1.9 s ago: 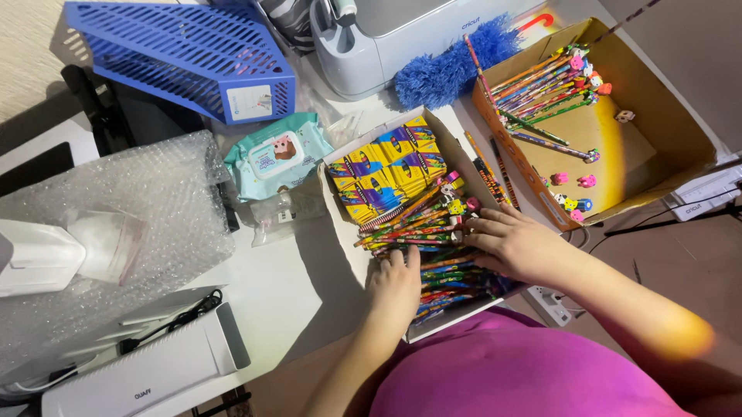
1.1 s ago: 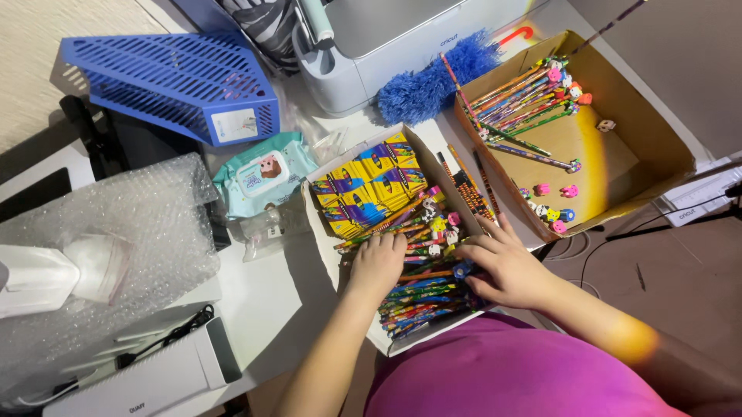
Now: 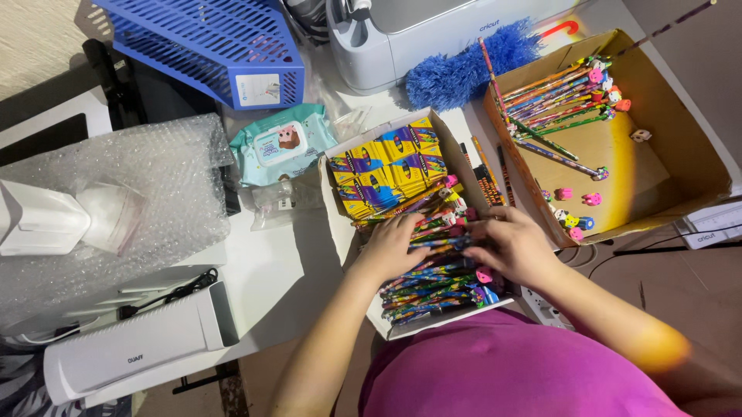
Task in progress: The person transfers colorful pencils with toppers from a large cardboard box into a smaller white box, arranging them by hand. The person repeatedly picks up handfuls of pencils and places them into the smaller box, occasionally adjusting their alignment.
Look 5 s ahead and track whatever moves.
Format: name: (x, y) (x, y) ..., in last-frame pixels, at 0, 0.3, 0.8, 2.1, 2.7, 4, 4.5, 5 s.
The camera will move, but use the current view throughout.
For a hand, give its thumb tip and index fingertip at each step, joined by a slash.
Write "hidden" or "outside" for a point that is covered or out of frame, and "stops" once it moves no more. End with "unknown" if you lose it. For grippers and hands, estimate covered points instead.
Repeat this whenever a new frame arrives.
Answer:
bunch of colorful pencils with toppers: (556, 98) (556, 98) (556, 98) (556, 98) (556, 98) (558, 108) (691, 94) (534, 178)
pale blue pencil with flower topper: (562, 160) (562, 160) (562, 160) (596, 68) (571, 151) hidden hidden hidden
left hand: (429, 250)/(423, 216) (439, 244)/(425, 209) (437, 245)/(416, 201) (464, 253)/(444, 212) (464, 254)/(442, 215) (462, 254)/(443, 214) (460, 208)/(451, 176) (433, 182)/(462, 172)
right hand: (464, 251)/(475, 235) (462, 244)/(465, 219) (452, 226)/(449, 203) (577, 97)/(579, 104) (564, 174)/(586, 180) (551, 125)/(544, 112) (671, 80)/(673, 79) (532, 158)/(520, 160)

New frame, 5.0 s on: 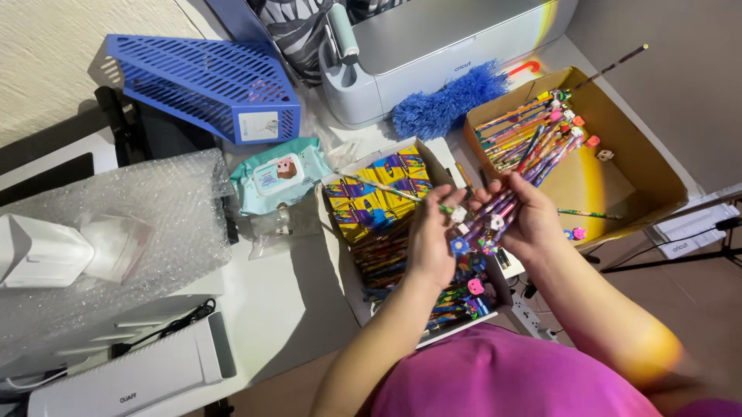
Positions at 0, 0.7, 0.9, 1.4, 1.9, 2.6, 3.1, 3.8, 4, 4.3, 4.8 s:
bunch of colorful pencils with toppers: (514, 191) (543, 191) (531, 194) (463, 186) (407, 241) (426, 247) (422, 241) (418, 237) hidden hidden hidden
bunch of yellow, green and red pencils with toppers: (518, 134) (518, 134) (518, 134) (518, 134) (518, 134) (518, 134) (518, 134) (518, 134) (518, 134) (534, 142) (565, 156)
left hand: (424, 197)/(449, 187) (442, 230)/(447, 234) (425, 222)/(449, 222) (378, 229)/(386, 218) (419, 280)/(400, 240) (420, 263)/(408, 235) (403, 248)/(400, 240) (433, 251)/(402, 219) (446, 255)/(437, 222) (438, 237)/(433, 228) (425, 230)/(419, 212)
right hand: (510, 173)/(500, 175) (549, 170)/(529, 172) (537, 171)/(518, 170) (433, 223)/(440, 213) (410, 285)/(407, 249) (449, 232)/(442, 207) (443, 221)/(443, 215) (512, 176)/(508, 148) (538, 156)/(521, 129) (522, 150)/(512, 131) (555, 164)/(548, 149)

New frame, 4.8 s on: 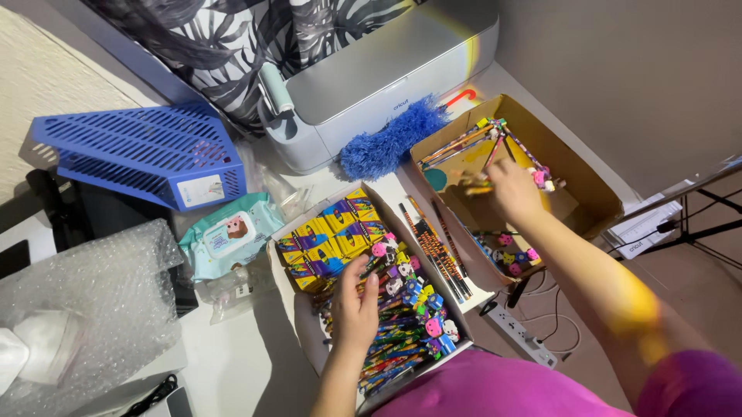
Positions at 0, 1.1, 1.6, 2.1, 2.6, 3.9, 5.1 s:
bunch of yellow, green and red pencils with toppers: (504, 180) (414, 262) (401, 268) (363, 287) (366, 294) (370, 281) (360, 281)
left hand: (372, 278)/(366, 259) (381, 298)/(364, 267) (373, 303)/(368, 280) (255, 314)/(273, 286) (395, 359)/(357, 294) (363, 317)/(358, 292) (370, 298)/(365, 284)
right hand: (498, 187)/(489, 173) (420, 241)/(406, 225) (391, 251)/(386, 248) (353, 316)/(354, 308) (394, 295)/(404, 248) (419, 320)/(412, 306) (404, 257)/(405, 250)

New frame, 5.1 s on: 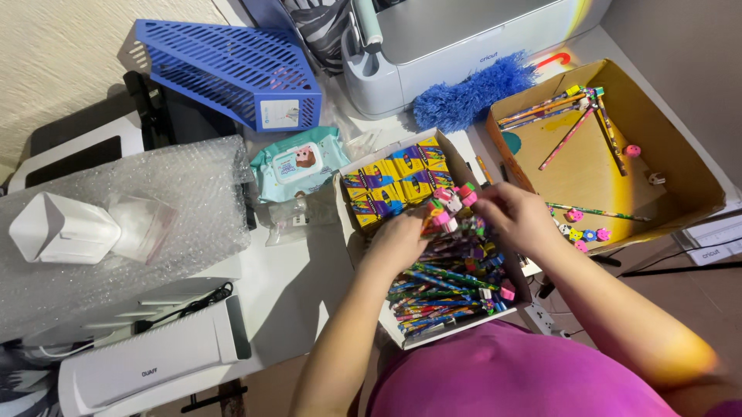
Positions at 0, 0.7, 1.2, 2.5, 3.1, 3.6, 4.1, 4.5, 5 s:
left hand: (429, 245)/(425, 232) (450, 267)/(442, 201) (429, 272)/(430, 266) (425, 260)/(422, 239) (397, 256)/(404, 216) (429, 279)/(423, 218) (409, 257)/(420, 219) (451, 300)/(431, 222) (459, 321)/(453, 238)
right hand: (477, 208)/(477, 202) (473, 233)/(476, 190) (505, 284)/(498, 276) (490, 293)/(486, 268) (437, 249)/(445, 241) (468, 261)/(463, 240) (481, 243)/(478, 224) (486, 250)/(487, 207) (497, 265)/(490, 221)

